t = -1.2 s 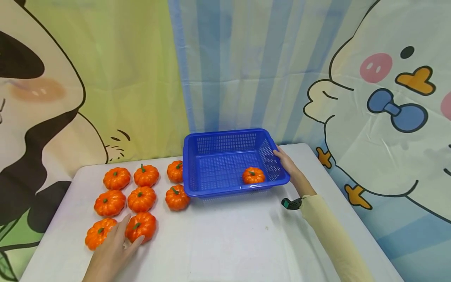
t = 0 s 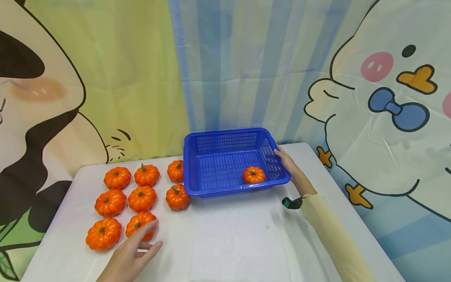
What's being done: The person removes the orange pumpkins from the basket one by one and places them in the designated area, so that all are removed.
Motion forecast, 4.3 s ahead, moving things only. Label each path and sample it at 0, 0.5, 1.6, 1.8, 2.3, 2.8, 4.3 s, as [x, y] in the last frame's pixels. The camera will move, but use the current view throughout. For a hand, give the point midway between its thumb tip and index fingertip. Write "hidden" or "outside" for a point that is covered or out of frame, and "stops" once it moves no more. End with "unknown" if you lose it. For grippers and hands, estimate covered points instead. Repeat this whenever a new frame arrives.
small orange pumpkin: [254, 175] [254, 175] [254, 175] [254, 175] [254, 175] [255, 176] [189, 223]
left hand: [159, 234] [170, 234] [224, 172] [229, 156] [249, 156] [256, 176] [188, 225]

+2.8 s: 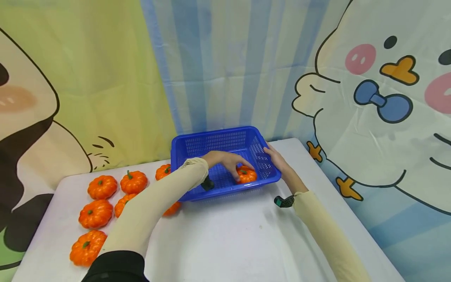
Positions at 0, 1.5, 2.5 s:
small orange pumpkin: [246, 175] [179, 229] [169, 229]
left hand: [246, 176] [177, 232] [164, 230]

